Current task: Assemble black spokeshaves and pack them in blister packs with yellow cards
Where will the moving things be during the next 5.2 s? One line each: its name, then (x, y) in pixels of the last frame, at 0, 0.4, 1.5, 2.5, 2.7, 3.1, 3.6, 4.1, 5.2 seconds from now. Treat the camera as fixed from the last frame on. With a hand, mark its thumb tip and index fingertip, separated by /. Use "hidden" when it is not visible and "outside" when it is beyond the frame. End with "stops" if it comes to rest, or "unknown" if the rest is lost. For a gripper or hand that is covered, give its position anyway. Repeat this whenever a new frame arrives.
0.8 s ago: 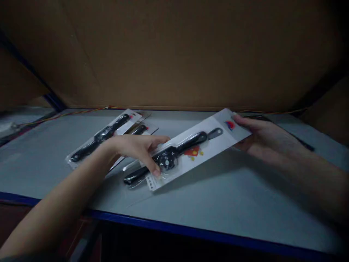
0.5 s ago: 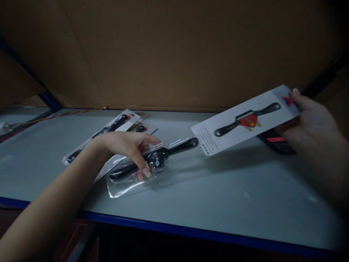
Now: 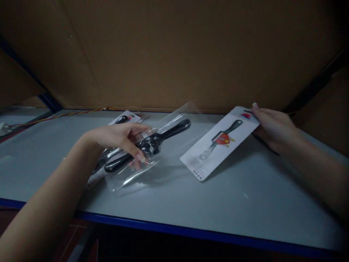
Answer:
black spokeshave body: (150, 145) (176, 157) (231, 130) (215, 135) (200, 138) (189, 135) (197, 152) (194, 143) (191, 139)
printed backing card: hidden hidden (191, 152) (197, 118) (190, 120) stops
clear plastic blister: (152, 148) (176, 161) (167, 156) (187, 114) (184, 117) stops
silver thumb screw: (152, 149) (181, 158) (237, 127) (217, 135) (201, 140) (195, 137) (200, 144) (205, 150) (197, 144)
black cap iron with blade: (151, 147) (179, 158) (237, 128) (217, 136) (203, 141) (193, 137) (199, 157) (200, 149) (195, 145)
left hand: (144, 161)/(154, 148) (171, 173)/(184, 156) (178, 149)/(175, 134) (188, 122)/(192, 116) (205, 150)/(205, 142) (196, 145)/(192, 139) (197, 162)/(198, 161) (198, 153)/(195, 150) (197, 148)/(193, 145)

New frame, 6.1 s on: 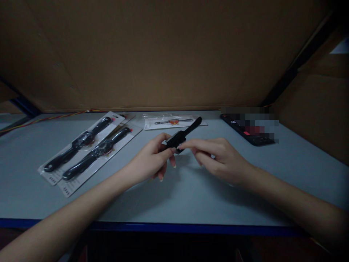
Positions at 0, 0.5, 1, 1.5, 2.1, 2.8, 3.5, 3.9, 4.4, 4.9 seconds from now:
silver thumb screw: (179, 148) (180, 148) (183, 146) (182, 150) (184, 150) (182, 151) stops
black cap iron with blade: (178, 146) (178, 147) (179, 147) (180, 148) (180, 150) stops
right hand: (197, 152)/(180, 151) (195, 151)/(179, 149) (191, 151)/(184, 148) (191, 153)/(184, 157) (189, 155)/(183, 150) (185, 155)/(184, 150) (187, 154)/(185, 155) (186, 159)/(181, 150) (188, 159)/(180, 155) (188, 155)/(182, 158)

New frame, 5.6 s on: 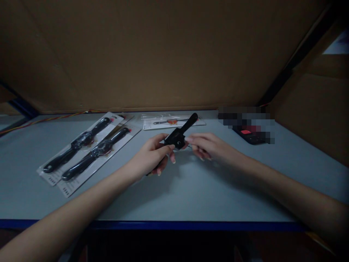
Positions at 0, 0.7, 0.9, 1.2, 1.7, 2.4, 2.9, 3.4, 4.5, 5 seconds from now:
black spokeshave body: (174, 138) (162, 140) (163, 144) (161, 146) (157, 145) stops
black cap iron with blade: (181, 143) (196, 136) stops
black spokeshave body: (82, 140) (82, 140) (82, 140) (82, 140) (82, 140) (85, 139) (101, 119) (145, 161) (142, 166) (126, 160)
printed backing card: (85, 142) (85, 142) (85, 142) (85, 142) (85, 142) (88, 140) (109, 118) (159, 163) (160, 164) (211, 121)
clear plastic blister: (82, 141) (82, 141) (82, 141) (82, 141) (82, 141) (85, 140) (104, 119) (150, 164) (147, 167) (131, 166)
silver thumb screw: hidden hidden hidden hidden hidden hidden hidden (146, 167) (144, 170) (129, 165)
black cap iron with blade: hidden hidden hidden hidden hidden hidden hidden (147, 165) (144, 168) (128, 163)
left hand: (178, 148)/(179, 145) (162, 140)/(157, 147) (162, 143)/(158, 151) (160, 145)/(152, 148) (158, 144)/(150, 144) (104, 131)/(87, 134) (121, 118)/(115, 107) (167, 158)/(166, 148) (162, 163)/(160, 161) (146, 154)/(145, 154)
right hand: (185, 140)/(184, 151) (196, 134)/(201, 143) (196, 136)/(205, 146) (196, 138)/(208, 146) (196, 135)/(208, 143) (196, 132)/(205, 140) (193, 126)/(190, 132) (188, 143)/(193, 147) (192, 141)/(195, 144) (236, 97)/(242, 96)

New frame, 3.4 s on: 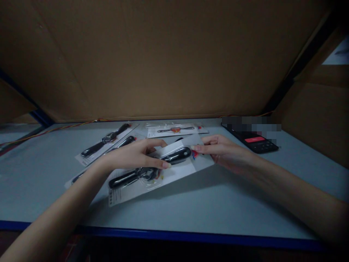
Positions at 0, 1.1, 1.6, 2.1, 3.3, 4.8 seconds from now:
black spokeshave body: (149, 170) (147, 174) (132, 168) (138, 165) (167, 151) (172, 151)
printed backing card: (162, 171) (163, 172) (214, 129) hidden (188, 128) (188, 128)
clear plastic blister: (154, 172) (151, 175) (136, 173) (141, 171) (135, 139) (161, 125)
silver thumb screw: (150, 175) (148, 178) (134, 173) (141, 167) (169, 152) (174, 155)
black cap iron with blade: (151, 173) (148, 176) (133, 171) (140, 167) (170, 152) (175, 156)
left hand: (170, 166)/(169, 156) (165, 172)/(163, 170) (150, 162)/(149, 162) (151, 155)/(154, 151) (151, 130)/(154, 127) (175, 163)/(180, 153)
right hand: (190, 152)/(196, 156) (195, 150)/(198, 153) (238, 107)/(244, 106) unknown

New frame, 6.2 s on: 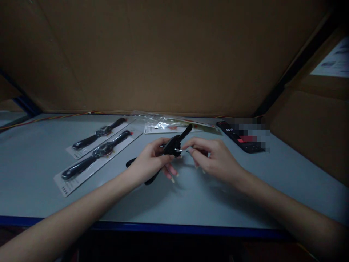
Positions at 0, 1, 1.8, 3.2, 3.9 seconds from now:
right hand: (192, 152)/(184, 152) (193, 153)/(178, 152) (193, 154)/(178, 153) (190, 157)/(179, 160) (185, 163)/(181, 163)

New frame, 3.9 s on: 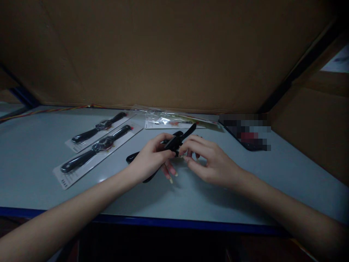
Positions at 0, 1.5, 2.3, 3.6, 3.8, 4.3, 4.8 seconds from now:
black spokeshave body: (173, 145) (172, 146) (173, 152) (169, 146) (170, 144) (176, 149) (151, 132)
silver thumb screw: (180, 152) (179, 152) (181, 157) (195, 142) (193, 142) hidden hidden
black cap iron with blade: (176, 150) (176, 152) (177, 155) (175, 147) (175, 145) (184, 152) (191, 154)
left hand: (179, 155)/(179, 143) (180, 156)/(179, 143) (180, 160)/(181, 146) (175, 151)/(176, 145) (176, 150)/(179, 144) (186, 159)/(183, 140) (158, 131)/(155, 135)
right hand: (187, 159)/(182, 159) (183, 155)/(180, 153) (182, 159)/(181, 155) (203, 141)/(197, 143) (195, 141)/(191, 142) (182, 156)/(190, 163) (187, 157)/(203, 164)

